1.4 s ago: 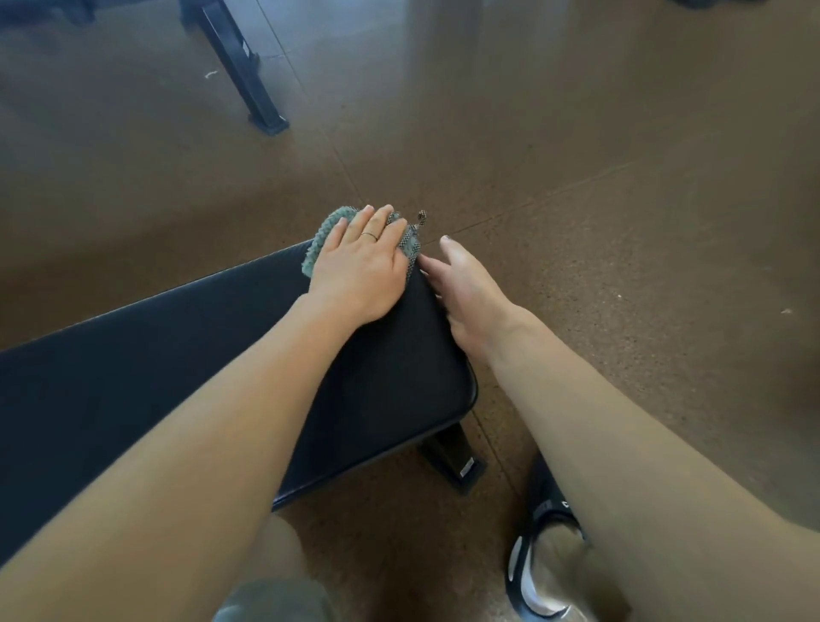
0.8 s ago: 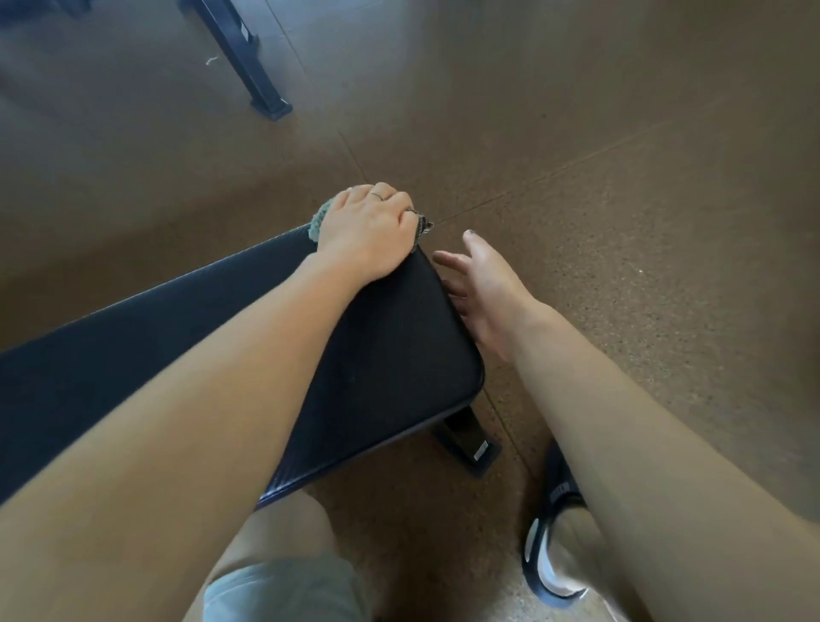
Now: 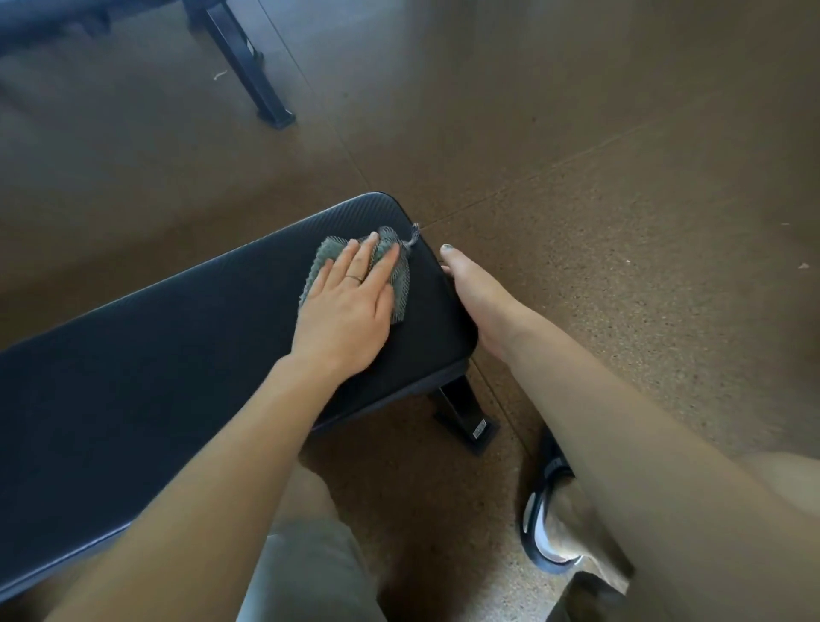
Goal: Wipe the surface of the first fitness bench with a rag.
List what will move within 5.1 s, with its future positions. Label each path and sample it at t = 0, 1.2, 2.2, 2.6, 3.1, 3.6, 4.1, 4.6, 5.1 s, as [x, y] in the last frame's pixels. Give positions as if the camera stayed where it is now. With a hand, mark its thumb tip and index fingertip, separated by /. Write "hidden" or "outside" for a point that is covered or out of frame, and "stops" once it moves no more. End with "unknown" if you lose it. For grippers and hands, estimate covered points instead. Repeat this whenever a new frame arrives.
green cleaning rag: [359, 272] [213, 428] [313, 378] [330, 379] [353, 228] [402, 232] [404, 262] [403, 309] [351, 291]
left hand: [390, 281]/[392, 237] [243, 460]/[255, 409] [334, 412]/[352, 362] [329, 426]/[367, 376] [386, 231]/[386, 196] [464, 264]/[451, 278] [432, 297]/[455, 261] [430, 341]/[460, 305] [373, 314]/[394, 273]
right hand: [437, 243]/[416, 279] [422, 248]/[436, 263] [433, 247]/[438, 269] [449, 241]/[432, 275] [464, 227]/[430, 265] [499, 261]/[460, 280] [491, 232]/[445, 261] [469, 249]/[439, 275] [417, 233]/[428, 255]

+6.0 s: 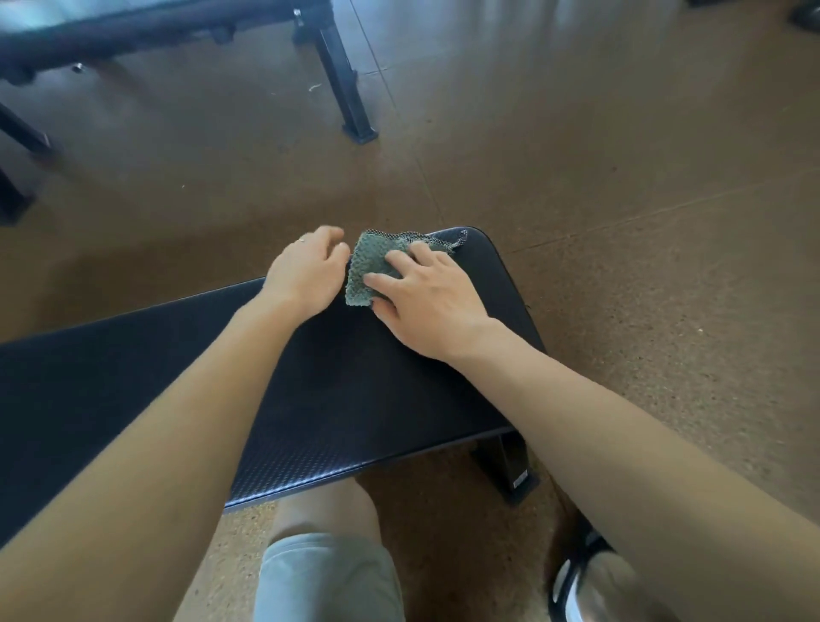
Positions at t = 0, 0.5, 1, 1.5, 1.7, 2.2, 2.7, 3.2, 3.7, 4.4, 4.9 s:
green cleaning rag: [388, 263] [431, 263] [395, 252] [507, 316] [515, 342] [527, 372] [495, 299] [469, 240] [328, 332] [278, 284] [394, 259]
left hand: [336, 244]/[340, 229] [340, 265]/[345, 253] [340, 265]/[344, 256] [340, 267]/[343, 259] [340, 266]/[343, 258] [341, 266]/[342, 259] [341, 266]/[341, 255] [337, 264]/[345, 254] [207, 297]/[218, 286] [193, 297]/[204, 277] [194, 300]/[210, 284]
right hand: [379, 293]/[381, 286] [428, 300]/[421, 280] [392, 264]/[385, 233] [503, 346]/[517, 320] [526, 369]/[533, 348] [515, 395]/[541, 359] [498, 292]/[520, 285] [410, 231]/[424, 233] [277, 370]/[264, 323] [242, 309]/[235, 294] [357, 267]/[362, 254]

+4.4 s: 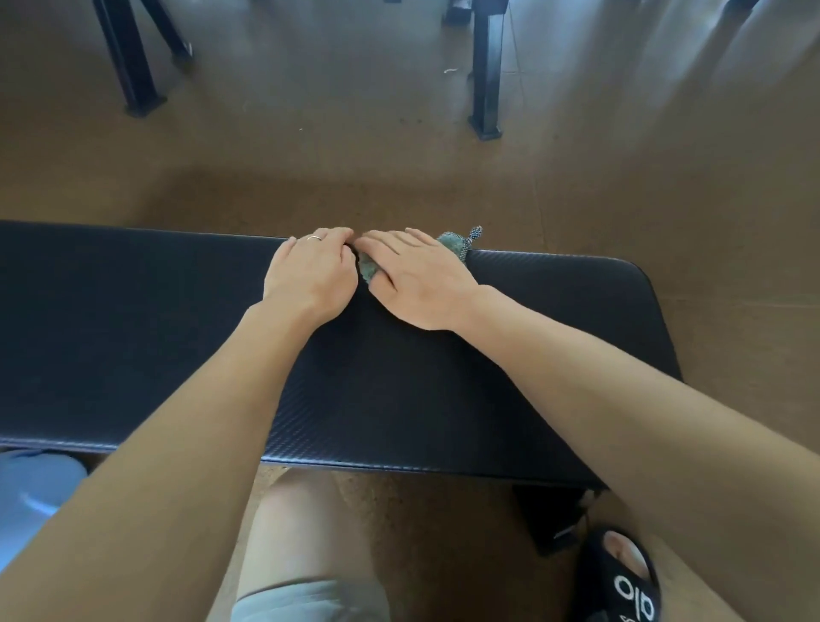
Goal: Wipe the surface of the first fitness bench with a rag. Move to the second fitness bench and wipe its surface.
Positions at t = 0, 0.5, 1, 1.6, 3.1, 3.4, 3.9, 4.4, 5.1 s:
green cleaning rag: [416, 257] [539, 270] [351, 252] [508, 232] outside outside outside outside outside
left hand: [335, 243]/[344, 226] [338, 247]/[348, 235] [290, 218]/[301, 200] [452, 216]/[432, 203] outside outside outside outside outside
right hand: [379, 271]/[367, 252] [500, 265]/[501, 254] [283, 281]/[275, 243] [507, 226]/[497, 219] outside outside outside outside outside

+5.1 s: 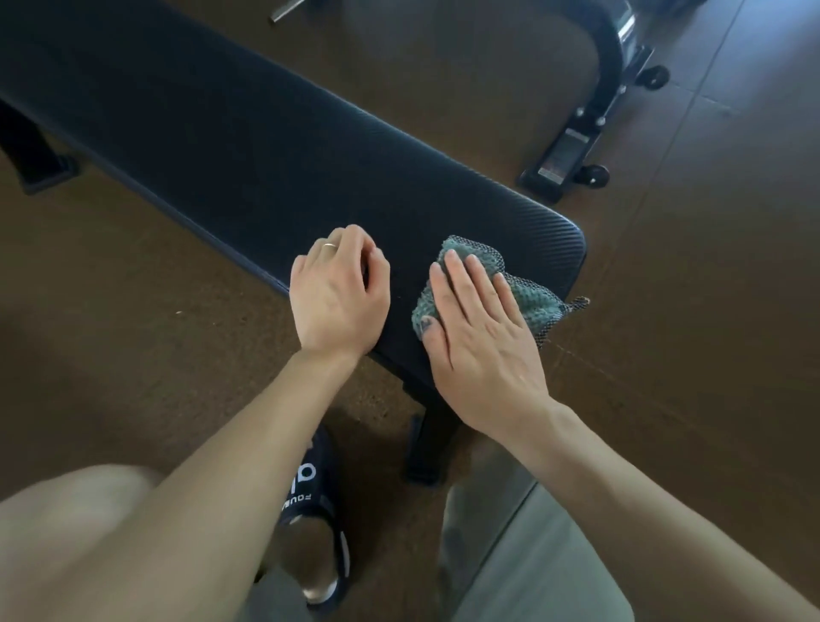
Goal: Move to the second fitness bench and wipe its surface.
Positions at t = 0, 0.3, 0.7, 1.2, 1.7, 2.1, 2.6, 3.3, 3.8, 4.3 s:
green cleaning rag: [487, 295] [513, 224] [486, 315] [500, 314] [546, 250] [551, 248] [513, 329] [560, 253] [453, 291] [476, 266]
left hand: [367, 248]/[366, 264] [366, 251]/[364, 270] [370, 252]/[365, 270] [368, 255]/[366, 272] [365, 257]/[364, 273] [366, 259]/[365, 276] [367, 260]/[364, 275] [365, 262]/[365, 277] stops
right hand: [432, 318]/[440, 266] [471, 222]/[477, 181] [444, 339]/[439, 283] [461, 337]/[471, 284] [520, 262]/[533, 225] [533, 256]/[538, 226] [491, 345]/[507, 297] [537, 257]/[550, 223] [412, 321]/[405, 262] [437, 289]/[440, 237]

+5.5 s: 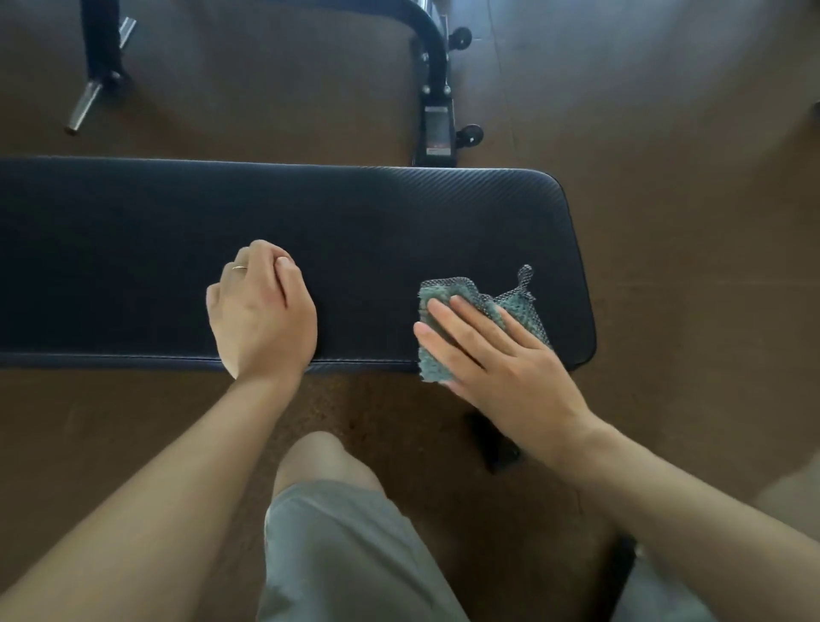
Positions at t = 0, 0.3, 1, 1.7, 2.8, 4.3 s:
green cleaning rag: [474, 327] [417, 322] [404, 315] [378, 305] [466, 185] [320, 297]
left hand: [272, 264]/[289, 276] [273, 254]/[295, 264] [177, 247]/[199, 271] [182, 250]/[202, 276] stops
right hand: [453, 371]/[429, 319] [402, 364]/[372, 313] [394, 366]/[365, 311] [352, 356]/[334, 297] [431, 195]/[438, 158] [282, 334]/[281, 278]

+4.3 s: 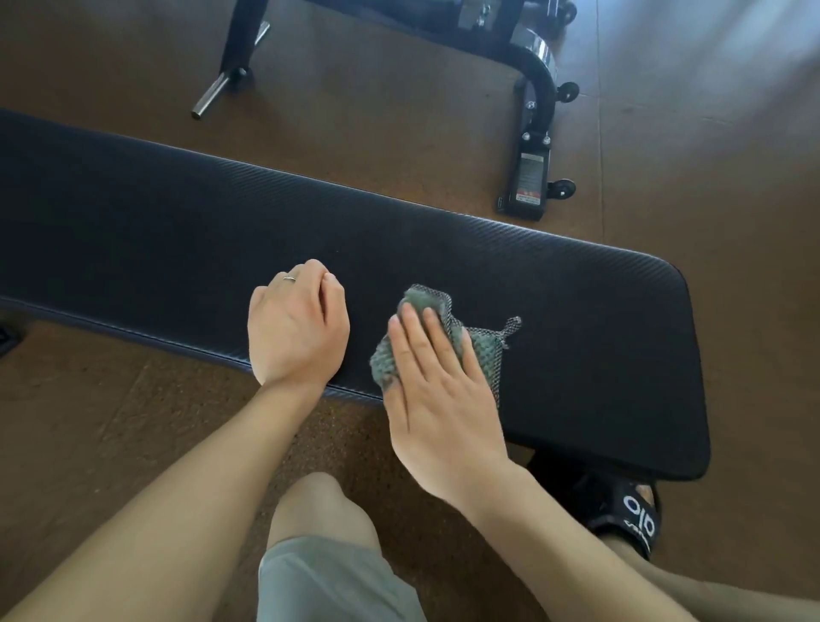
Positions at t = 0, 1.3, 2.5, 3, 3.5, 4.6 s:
green cleaning rag: [433, 346] [406, 334] [404, 215] [400, 275] [317, 225] [307, 298]
left hand: [315, 276]/[322, 304] [313, 278]/[320, 305] [299, 280]/[309, 307] [203, 266]/[217, 295] [187, 265]/[200, 290] [183, 260]/[201, 285]
right hand: [394, 377]/[397, 318] [370, 382]/[361, 317] [376, 233]/[368, 193] [365, 304]/[357, 251] [284, 253]/[286, 211] [274, 343]/[267, 285]

